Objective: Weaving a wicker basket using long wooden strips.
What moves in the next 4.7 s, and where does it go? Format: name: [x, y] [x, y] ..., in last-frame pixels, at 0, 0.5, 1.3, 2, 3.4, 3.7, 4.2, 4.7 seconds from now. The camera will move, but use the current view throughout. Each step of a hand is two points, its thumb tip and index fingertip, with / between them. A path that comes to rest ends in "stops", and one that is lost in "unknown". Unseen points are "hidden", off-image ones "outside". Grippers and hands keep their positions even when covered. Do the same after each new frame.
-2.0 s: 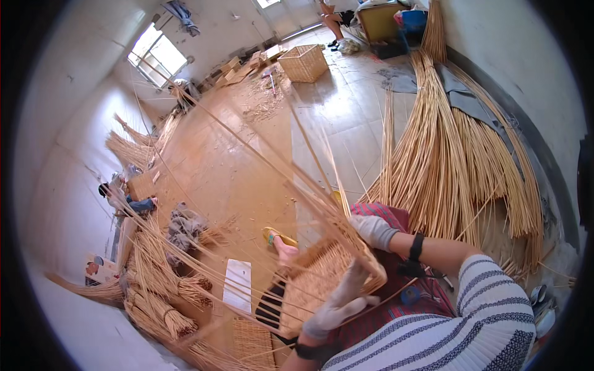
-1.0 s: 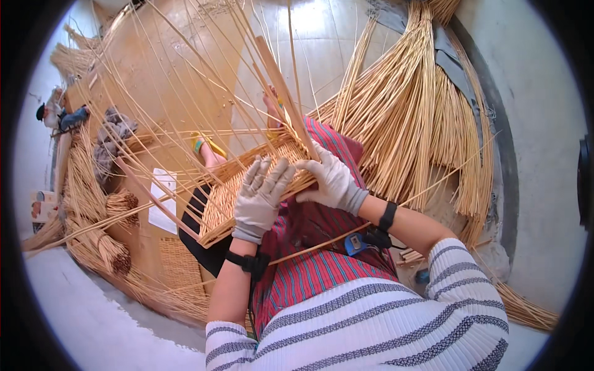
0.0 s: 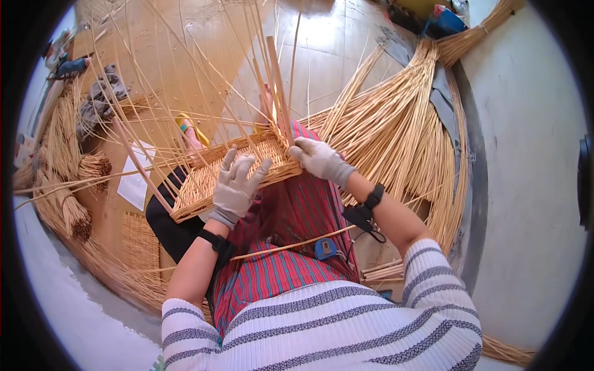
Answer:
left hand: [254, 185]/[266, 163] [277, 190]/[278, 164] [292, 171]/[286, 155] [184, 212]/[182, 208] [277, 167]/[270, 173] [272, 162]/[266, 171] [289, 176]/[276, 136] [290, 179]/[277, 144]
right hand: [296, 148]/[295, 137] [295, 146]/[294, 147] [273, 116]/[272, 126] [360, 142]/[367, 135] [283, 120]/[282, 92] [295, 68]/[293, 58] [352, 111]/[332, 105] [365, 110]/[349, 121]

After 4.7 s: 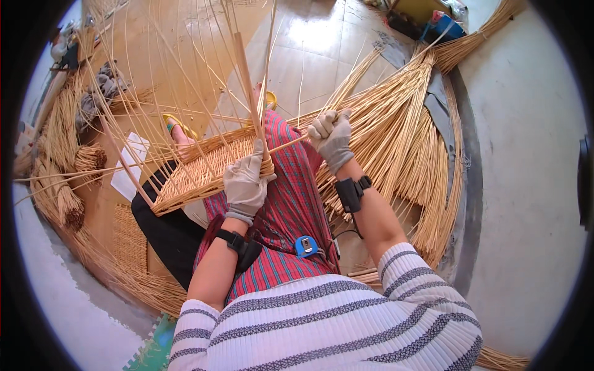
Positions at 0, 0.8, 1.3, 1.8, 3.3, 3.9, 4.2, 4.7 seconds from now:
left hand: [271, 177]/[256, 141] [265, 172]/[257, 153] [260, 173]/[250, 147] [234, 169]/[229, 160] [260, 168]/[253, 170] [253, 156]/[250, 168] [254, 160]/[250, 169] [263, 182]/[251, 145]
right hand: [350, 109]/[331, 119] [268, 161]/[253, 179] [310, 129]/[311, 113] [251, 40]/[256, 50] [337, 111]/[334, 112] [213, 70]/[216, 35] [321, 49]/[297, 55] [359, 106]/[346, 108]

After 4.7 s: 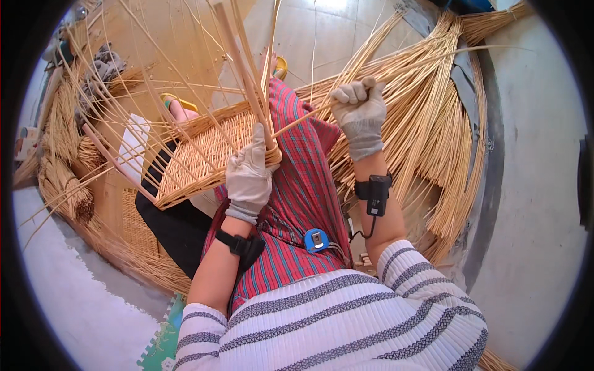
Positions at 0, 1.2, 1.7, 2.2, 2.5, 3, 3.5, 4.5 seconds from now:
partly woven wicker basket: [215, 154] [207, 156] [211, 155] [227, 145] [227, 148] [227, 149] [213, 152] [203, 160]
left hand: [273, 167]/[256, 127] [253, 178]/[239, 148] [199, 164]/[216, 166] [218, 44]/[238, 58] [237, 42]/[282, 53] [213, 118]/[204, 98] [239, 177]/[220, 148] [154, 190]/[158, 190]
right hand: [387, 81]/[372, 84] [256, 110]/[265, 120] [255, 157]/[273, 137] [252, 138]/[270, 128] [269, 128]/[278, 122] [278, 129]/[283, 116] [253, 174]/[257, 144] [246, 88]/[240, 99]

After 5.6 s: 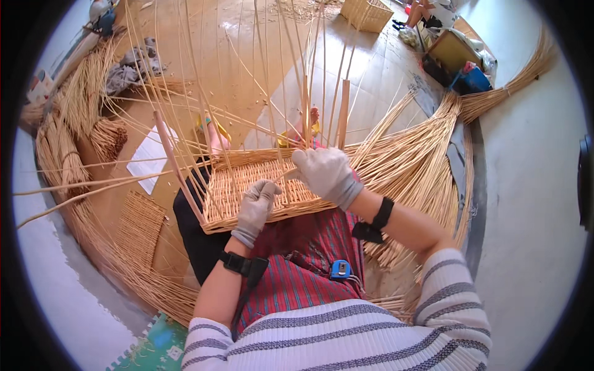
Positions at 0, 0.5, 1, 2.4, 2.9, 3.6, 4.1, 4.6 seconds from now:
partly woven wicker basket: [271, 188] [267, 187] [269, 183] [273, 184] [268, 183] [275, 178] [286, 182] [290, 184]
left hand: [270, 184]/[277, 190] [281, 181]/[290, 193] [283, 179]/[288, 196] [270, 179]/[276, 192] [276, 186]/[275, 185] [253, 175]/[258, 166] [255, 202]/[251, 182] [329, 245]/[330, 252]
right hand: [303, 177]/[302, 170] [273, 150]/[274, 141] [293, 126]/[300, 123] [325, 194]/[337, 178] [295, 214]/[296, 193] [295, 209]/[298, 182] [334, 210]/[331, 200] [349, 228]/[347, 226]

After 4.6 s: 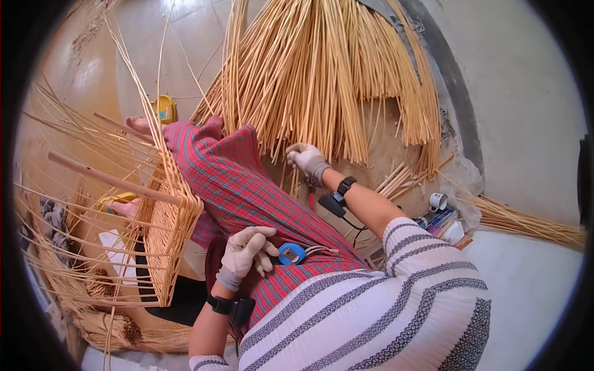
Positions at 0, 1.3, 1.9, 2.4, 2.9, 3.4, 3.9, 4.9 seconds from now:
left hand: [255, 234]/[267, 234] [249, 236]/[262, 235] [249, 239]/[262, 237] [245, 239]/[260, 238] [241, 237]/[255, 234] [238, 238]/[253, 235] [241, 236]/[254, 233] [242, 236]/[256, 234]
right hand: [288, 155]/[284, 153] [294, 112]/[297, 107] [310, 120]/[317, 109] [298, 143]/[300, 132] [324, 144]/[330, 139] [300, 139]/[307, 139] [298, 142]/[303, 146] [358, 145]/[361, 141]

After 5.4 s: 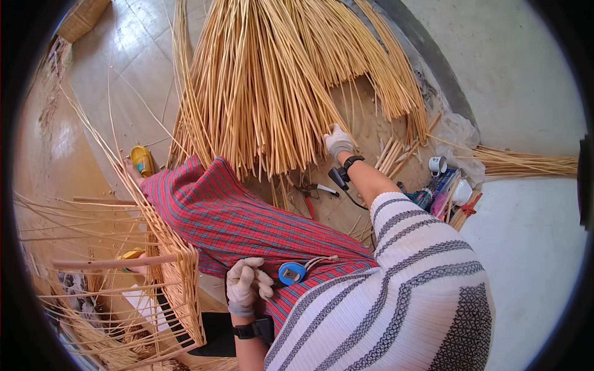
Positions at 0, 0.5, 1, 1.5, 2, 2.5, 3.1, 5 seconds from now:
small bunch of wicker strips: hidden hidden hidden [296, 80] [253, 153] [246, 185] [250, 188] [244, 195]
left hand: [245, 269]/[259, 261] [246, 269]/[260, 261] [245, 269]/[260, 264] [246, 271]/[260, 263] [232, 271]/[253, 260] [248, 238]/[261, 245] [249, 241]/[265, 241] [247, 247]/[265, 241]
right hand: [330, 133]/[334, 129] [322, 128]/[326, 119] [322, 118]/[322, 129] [314, 128]/[320, 124] [246, 174]/[249, 185] [287, 137]/[297, 121] [293, 144]/[300, 135] [270, 154]/[276, 160]

